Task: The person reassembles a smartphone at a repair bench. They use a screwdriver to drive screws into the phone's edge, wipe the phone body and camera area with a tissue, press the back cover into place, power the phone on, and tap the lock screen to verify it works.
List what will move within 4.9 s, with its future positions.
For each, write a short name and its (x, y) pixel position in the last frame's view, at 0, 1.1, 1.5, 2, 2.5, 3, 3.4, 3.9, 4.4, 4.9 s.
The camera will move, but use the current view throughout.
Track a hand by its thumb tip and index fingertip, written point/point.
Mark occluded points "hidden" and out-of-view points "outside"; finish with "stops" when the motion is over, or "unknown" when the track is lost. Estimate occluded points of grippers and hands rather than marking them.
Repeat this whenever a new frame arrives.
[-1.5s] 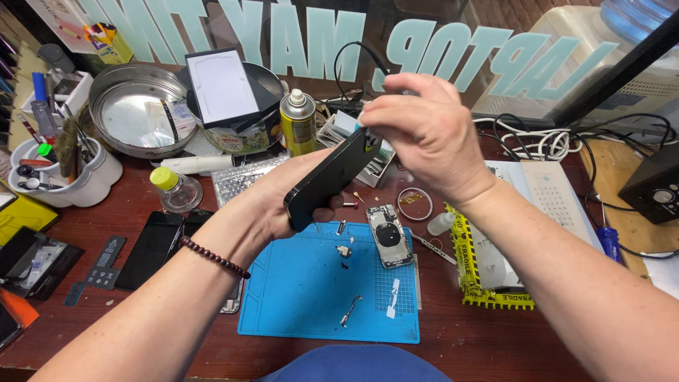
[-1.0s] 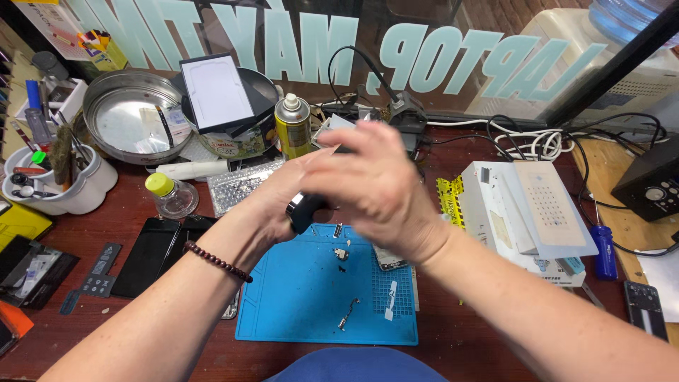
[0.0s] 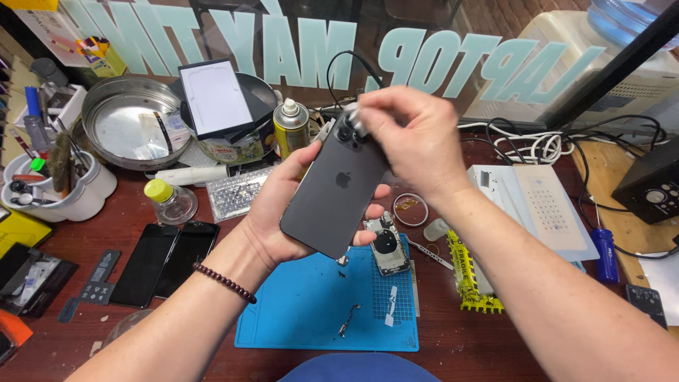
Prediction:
graphite gray iPhone: (337, 186) (342, 197) (338, 180) (332, 172) (314, 148) (315, 167) (317, 167) (312, 158) (304, 178) (301, 177)
crumpled white tissue: (355, 119) (368, 123) (371, 109) (352, 98) (385, 114) (378, 122) (326, 145) (281, 190) (327, 123) (318, 116)
left hand: (313, 143)/(371, 160) (315, 151)/(374, 170) (317, 139)/(369, 157) (312, 133)/(363, 151) (286, 108)/(345, 120) (295, 127)/(344, 141) (315, 132)/(339, 152) (302, 152)/(324, 166) (312, 137)/(341, 156) (306, 144)/(335, 156)
right hand: (365, 118)/(362, 112) (369, 122)/(368, 121) (369, 106)/(370, 102) (353, 94)/(350, 96) (388, 106)/(381, 113) (379, 118)/(373, 126) (338, 149)/(332, 141) (297, 167)/(292, 159) (343, 121)/(341, 118) (330, 116)/(323, 109)

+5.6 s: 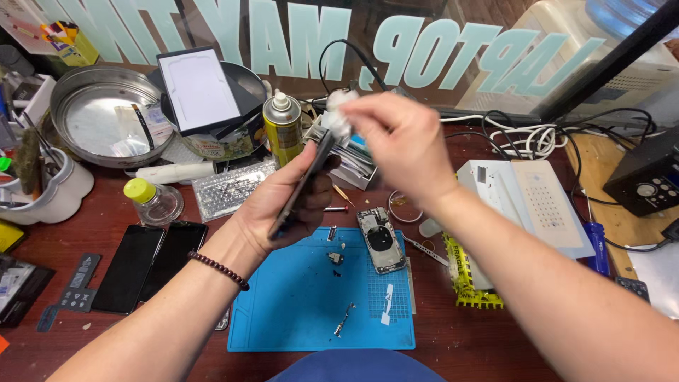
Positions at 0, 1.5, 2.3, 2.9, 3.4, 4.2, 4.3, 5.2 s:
graphite gray iPhone: (304, 180) (332, 162) (312, 166) (302, 171) stops
crumpled white tissue: (337, 115) (310, 195) (327, 204) (322, 204) (317, 211) (396, 161) (393, 158) (361, 161)
left hand: (308, 140)/(331, 159) (318, 146)/(346, 140) (290, 150)/(319, 142) (276, 154)/(311, 144) (273, 159)/(310, 151) (282, 151)/(321, 153) (285, 155)/(323, 151) (279, 162)/(318, 146)
right hand: (351, 117)/(343, 108) (335, 202)/(334, 189) (337, 202)/(338, 190) (333, 199)/(329, 190) (329, 210)/(327, 199) (404, 160)/(402, 146) (404, 159)/(398, 142) (374, 156)/(367, 149)

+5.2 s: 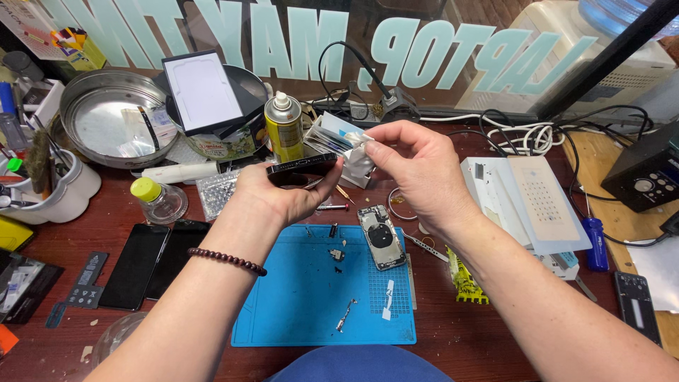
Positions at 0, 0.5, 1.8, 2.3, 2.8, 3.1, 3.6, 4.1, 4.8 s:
graphite gray iPhone: (302, 168) (302, 168) (203, 189) (201, 202) (167, 177) (195, 169) (195, 172) (193, 151) (184, 152)
crumpled white tissue: (358, 153) (356, 153) (302, 235) (231, 234) stops
white toothbrush: hidden hidden (289, 197) (285, 194) (281, 183) (299, 180) (276, 93) (269, 95) (111, 122)
left hand: (280, 157)/(317, 142) (283, 157)/(316, 140) (172, 170)/(215, 167) (164, 179)/(214, 177) (135, 144)/(190, 145) (162, 130)/(221, 128) (159, 139)/(224, 134) (167, 136)/(206, 117) (173, 133)/(199, 111)
right hand: (370, 147)/(363, 141) (367, 148)/(362, 142) (302, 223)/(304, 222) (292, 172)/(298, 178) (286, 162)/(286, 167) (286, 139)/(290, 158) (283, 101)/(278, 80) (283, 107)/(276, 92) (157, 142)/(110, 86)

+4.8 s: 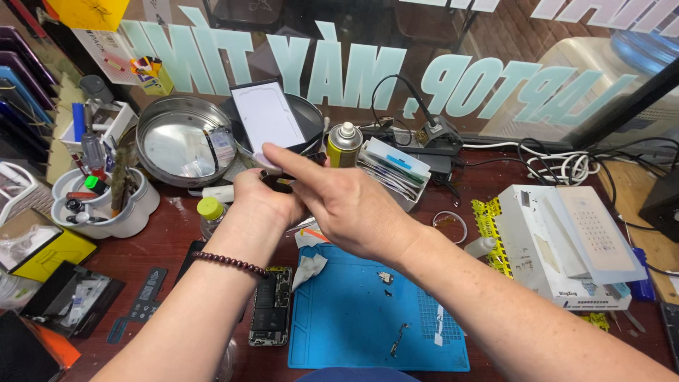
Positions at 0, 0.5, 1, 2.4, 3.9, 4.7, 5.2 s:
graphite gray iPhone: (278, 181) (283, 170) (287, 171) (290, 179) (293, 174) (284, 182) (299, 180)
white toothbrush: (269, 162) (307, 129) (316, 156) (352, 144) (338, 148) (380, 129) (352, 124)
left hand: (270, 163)/(294, 144) (264, 154)/(292, 132) (271, 161)/(296, 143) (279, 166)/(307, 147) (266, 159)/(296, 140) (269, 169)/(301, 153) (265, 132)/(334, 139)
right hand: (308, 181)/(277, 131) (330, 164)/(304, 122) (346, 177)/(316, 138) (358, 169)/(338, 135) (353, 173)/(329, 136) (389, 150)/(382, 122) (362, 131)/(354, 119)

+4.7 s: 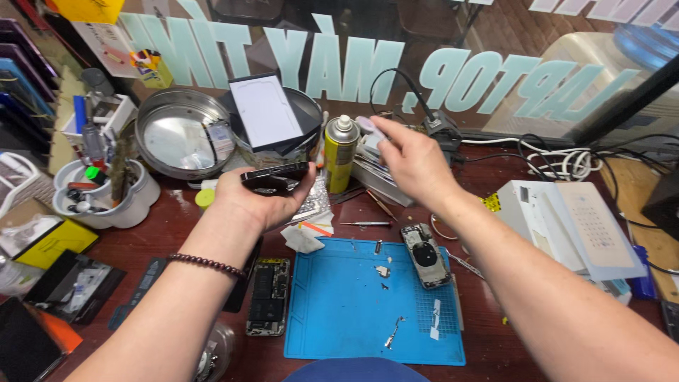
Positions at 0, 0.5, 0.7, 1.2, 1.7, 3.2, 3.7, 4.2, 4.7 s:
graphite gray iPhone: (276, 177) (284, 175) (279, 178) (282, 190) (281, 201) (285, 195) (270, 180) stops
white toothbrush: (369, 126) (343, 121) (345, 121) (344, 119) (327, 130) (369, 111) (342, 117) stops
left hand: (260, 165)/(292, 149) (252, 128)/(319, 135) (252, 128)/(308, 147) (287, 152)/(303, 153) (293, 151)/(308, 156) (272, 154)/(295, 160) (253, 128)/(304, 140) (256, 127)/(291, 145) (255, 153)/(304, 165)
right hand: (377, 147)/(371, 119) (353, 128)/(346, 116) (355, 128)/(346, 115) (353, 125)/(345, 112) (343, 134)/(317, 120) (376, 120)/(366, 113) (360, 130)/(348, 114) stops

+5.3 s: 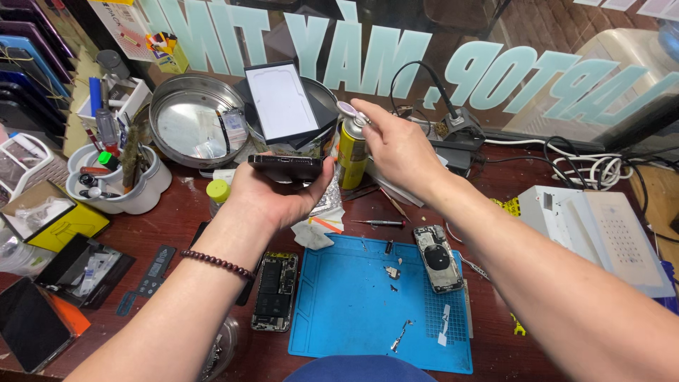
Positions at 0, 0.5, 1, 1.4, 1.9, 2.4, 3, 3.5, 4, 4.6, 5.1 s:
graphite gray iPhone: (286, 168) (311, 173) (309, 168) (309, 164) (307, 166) (297, 162) (279, 166) (224, 214) (225, 224) (303, 187) (299, 163)
crumpled white tissue: (311, 236) (311, 236) (311, 236) (311, 236) (311, 236) (311, 236) (311, 236) (311, 236) (305, 224) (372, 115) (354, 120)
white toothbrush: (355, 115) (375, 124) (401, 122) (403, 142) (357, 135) (362, 136) (411, 164) (342, 218) (331, 206) stops
left hand: (279, 154)/(307, 142) (294, 157)/(327, 155) (289, 152)/(319, 157) (286, 154)/(320, 142) (285, 160)/(311, 137) (275, 153)/(302, 131) (263, 159)/(296, 147) (208, 188)/(239, 184) (208, 197)/(243, 194) (279, 164)/(330, 164) (270, 151)/(322, 140)
right hand: (362, 127)/(353, 98) (373, 137)/(354, 112) (382, 145)/(370, 106) (373, 173)/(366, 117) (357, 169)/(339, 120) (362, 166)/(340, 117) (400, 179)/(390, 168) (356, 208)/(363, 203) (324, 218)/(327, 217) (379, 108)/(378, 101) (368, 114)/(363, 109)

